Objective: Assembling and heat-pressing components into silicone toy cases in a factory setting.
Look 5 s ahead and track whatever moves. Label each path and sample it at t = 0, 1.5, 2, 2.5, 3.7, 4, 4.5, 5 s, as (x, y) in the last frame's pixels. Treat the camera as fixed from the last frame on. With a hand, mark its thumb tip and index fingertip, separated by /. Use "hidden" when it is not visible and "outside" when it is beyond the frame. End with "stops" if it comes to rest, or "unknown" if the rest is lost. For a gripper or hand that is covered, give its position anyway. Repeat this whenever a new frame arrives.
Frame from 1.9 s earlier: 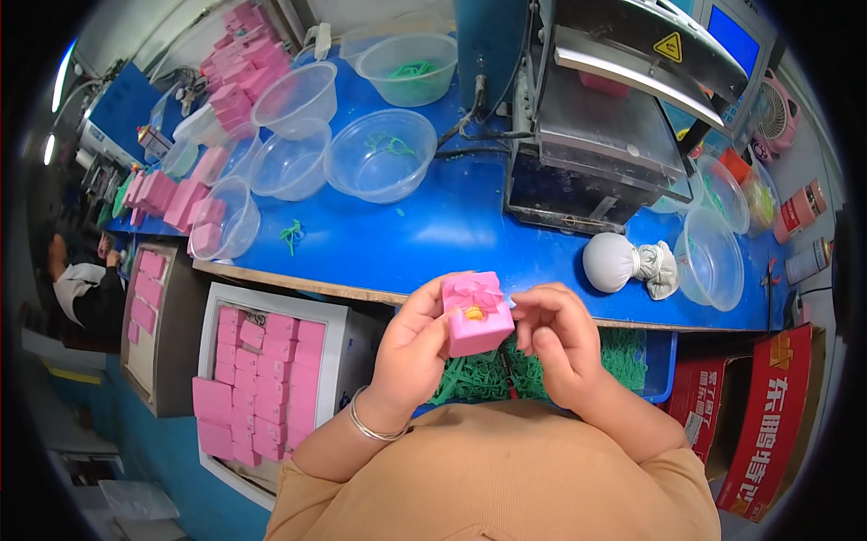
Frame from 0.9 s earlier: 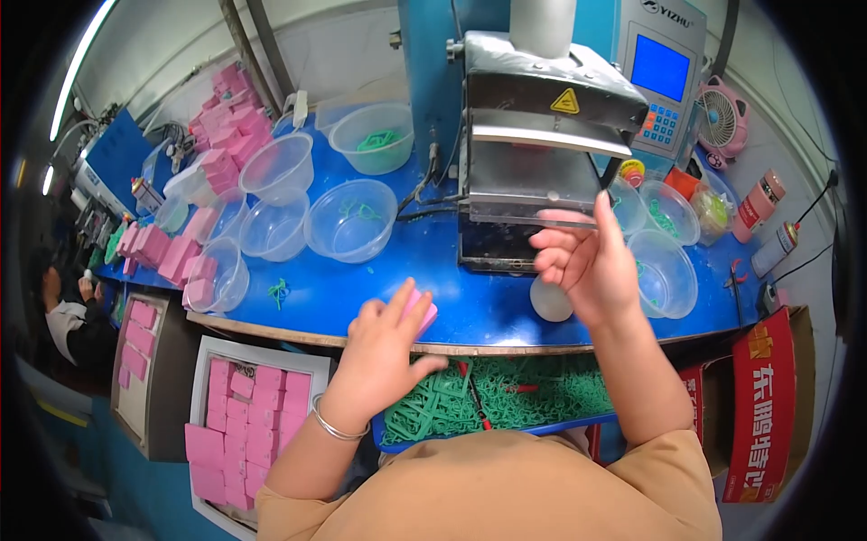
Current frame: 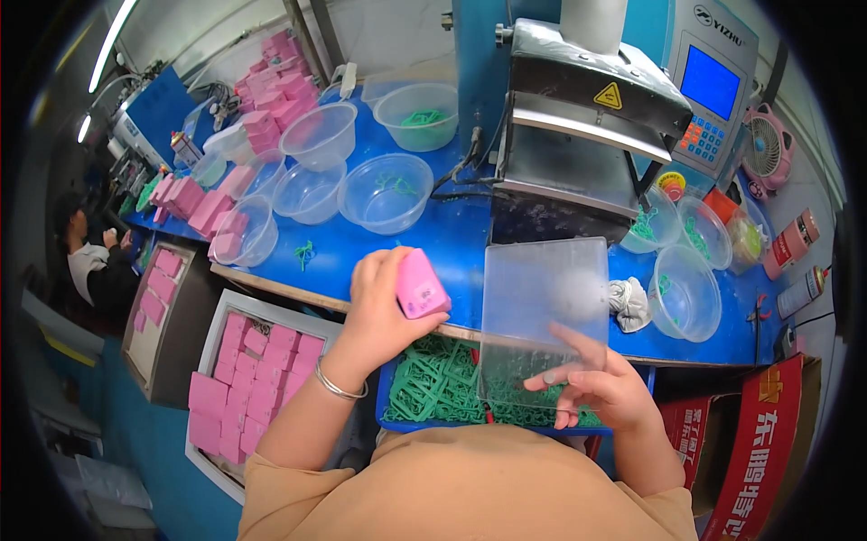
pink silicone mold: (420, 284) (276, 346) (287, 466) (287, 466) hidden hidden hidden hidden
pink silicone mold: hidden hidden hidden (259, 448) (436, 355) (422, 360) (421, 360) (419, 345)
clear plastic plate: (545, 322) (623, 187) hidden hidden (578, 195) stops
pink and yellow mold insert: hidden hidden hidden hidden hidden hidden (443, 354) (478, 299)
left hand: (444, 323)/(418, 254) (292, 361)/(241, 328) (246, 434)/(213, 413) (257, 425)/(244, 418) (446, 410)/(442, 339) (446, 375)/(429, 348) (425, 365)/(407, 346) (411, 365)/(415, 317)
right hand: (571, 378)/(549, 333) (688, 222)/(667, 209) unknown

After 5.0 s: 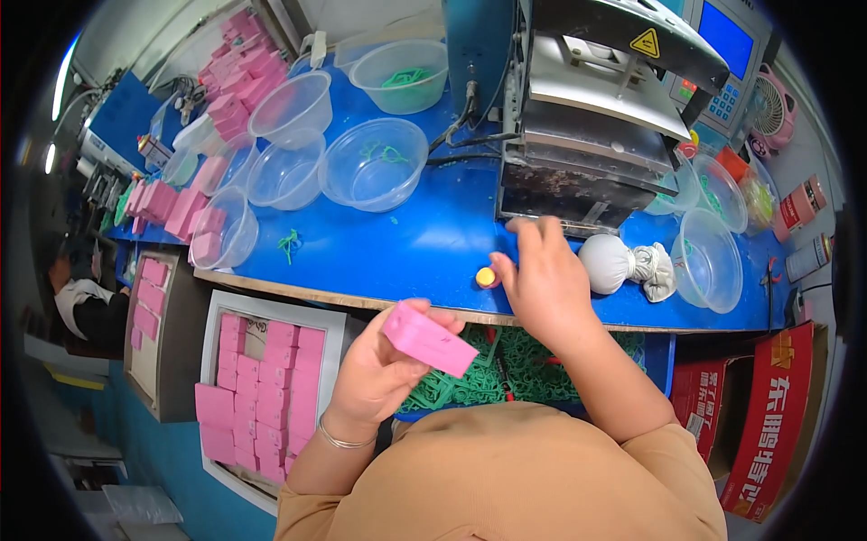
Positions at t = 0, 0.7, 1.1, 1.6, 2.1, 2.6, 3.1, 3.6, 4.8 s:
pink silicone mold: (428, 339) (455, 344) (378, 329) (414, 360) (415, 351) (425, 344) (436, 328) (434, 356) (433, 363)
green ring with stem: hidden (446, 341) (366, 308) (423, 359) (420, 328) hidden hidden hidden (448, 358)
left hand: (422, 364)/(419, 306) (489, 396)/(463, 297) (294, 281)/(379, 280) (366, 304)/(412, 291) (349, 292)/(417, 267) (382, 315)/(410, 275) (470, 327)/(450, 275) (468, 364)/(455, 295) (405, 327)/(446, 278)
right hand: (501, 255)/(516, 252) (488, 306)/(461, 335) (458, 365)/(460, 345) (439, 370)/(415, 339) (436, 301)/(431, 309) (423, 352)/(436, 332) (429, 388)/(451, 369) (447, 361)/(461, 348) (464, 356)/(462, 353)

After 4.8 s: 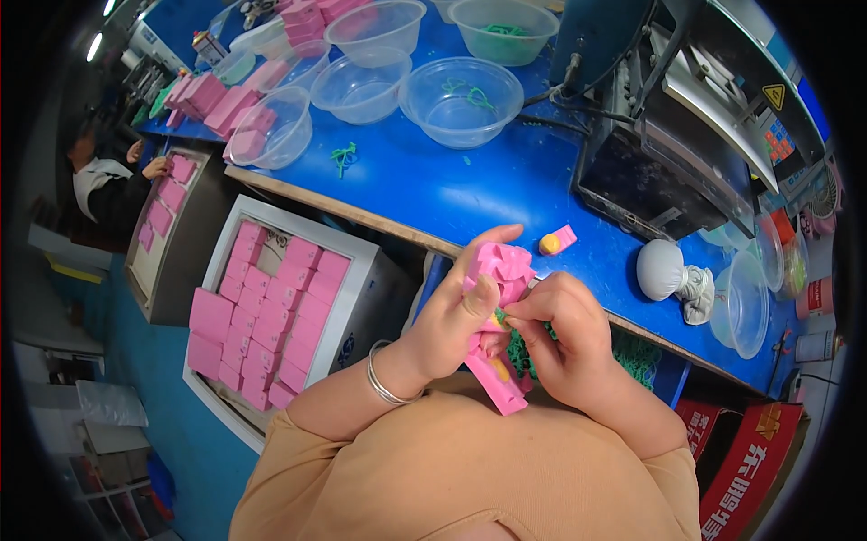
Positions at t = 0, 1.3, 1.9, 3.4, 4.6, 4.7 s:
pink silicone mold: (496, 318) (491, 276) (506, 223) (506, 223) (500, 293) (491, 288)
pink and yellow mold insert: (557, 241) (557, 241) (557, 241) (557, 241) (574, 262) (567, 272)
green ring with stem: (500, 318) (598, 298) (549, 285) (461, 189) hidden hidden
left hand: (482, 270)/(515, 234) (506, 273)/(477, 210) (551, 320)/(562, 279) (445, 208)/(437, 200) (492, 309)/(504, 249) (495, 297)/(506, 246)
right hand: (515, 320)/(519, 315) (584, 314)/(594, 290) (567, 310)/(566, 286) (575, 406)/(561, 396) (550, 274)/(539, 262) (545, 285)/(530, 268)

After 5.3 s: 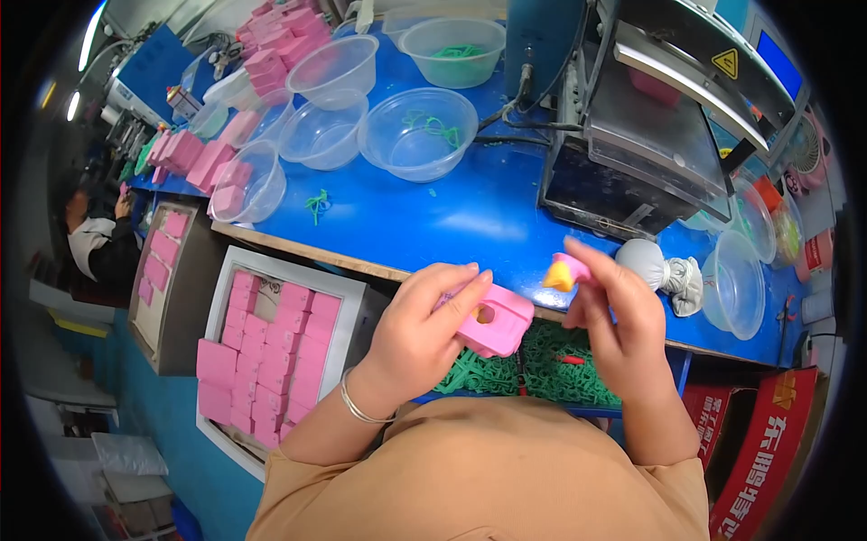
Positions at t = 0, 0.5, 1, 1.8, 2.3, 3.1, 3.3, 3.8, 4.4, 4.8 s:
pink silicone mold: (654, 88) (654, 88) (654, 88) (654, 88) (654, 88) (654, 88) (654, 88) (654, 88) (654, 88) (680, 123)
pink silicone mold: (488, 319) (494, 351) (511, 371) (503, 360) (517, 355) (509, 304) (514, 308) (522, 328) (501, 264) (448, 262)
clear plastic plate: (653, 143) (653, 143) (653, 143) (653, 143) (653, 143) (653, 143) (653, 143) (653, 143) (653, 143) (658, 183)
pink and yellow mold insert: (565, 273) (502, 331) (525, 353) (508, 347) (518, 334) (510, 303) hidden hidden hidden hidden
left hand: (466, 310)/(478, 280) (474, 334)/(497, 311) (515, 374)/(498, 347) (513, 331)/(509, 303) (507, 336)/(519, 296) (497, 300)/(505, 260) (510, 321)/(513, 270) (514, 357)/(521, 299) (489, 286)/(499, 241) (446, 309)/(461, 229)
right hand: (574, 290)/(572, 265) (526, 369)/(529, 325) (513, 275)/(521, 314) (492, 362)/(496, 345) (497, 355)/(505, 346) (534, 328)/(538, 292) (524, 329)/(544, 303) (520, 357)/(534, 310) (570, 282)/(586, 232) (691, 239)/(639, 224)

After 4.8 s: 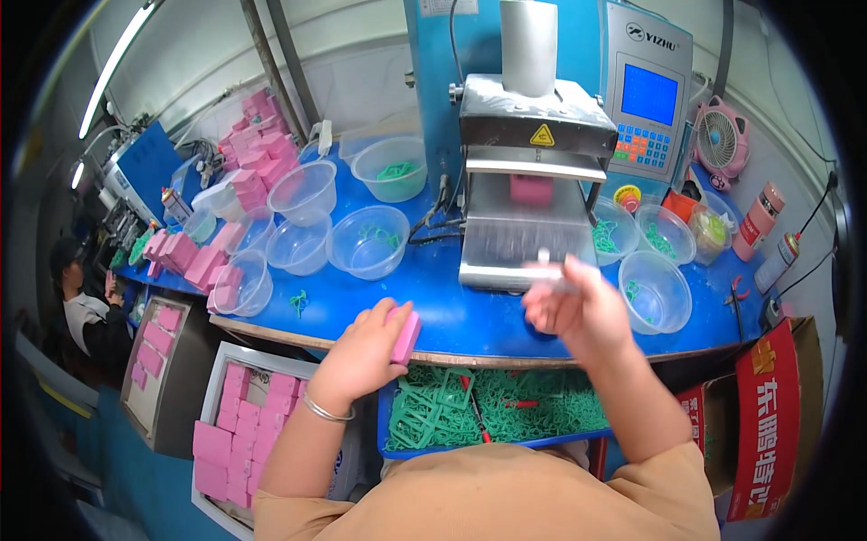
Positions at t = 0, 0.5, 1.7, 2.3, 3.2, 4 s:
pink silicone mold: (531, 189) (458, 331) (388, 292) (398, 310) (396, 309) (369, 302)
pink silicone mold: (404, 335) hidden (495, 363) (539, 256) (544, 195) (505, 276)
clear plastic plate: (528, 237) (467, 369) (488, 359) (525, 326) (555, 266) (515, 340)
left hand: (406, 371)/(408, 308) (474, 371)/(453, 283) (486, 377)/(495, 363) (429, 325)/(395, 285) (417, 324)/(391, 287) (487, 367)/(473, 292)
right hand: (572, 267)/(530, 271) (516, 407)/(475, 376) (506, 416)/(486, 403) (608, 380)/(554, 343) (648, 300)/(585, 264) (569, 399)/(529, 349)

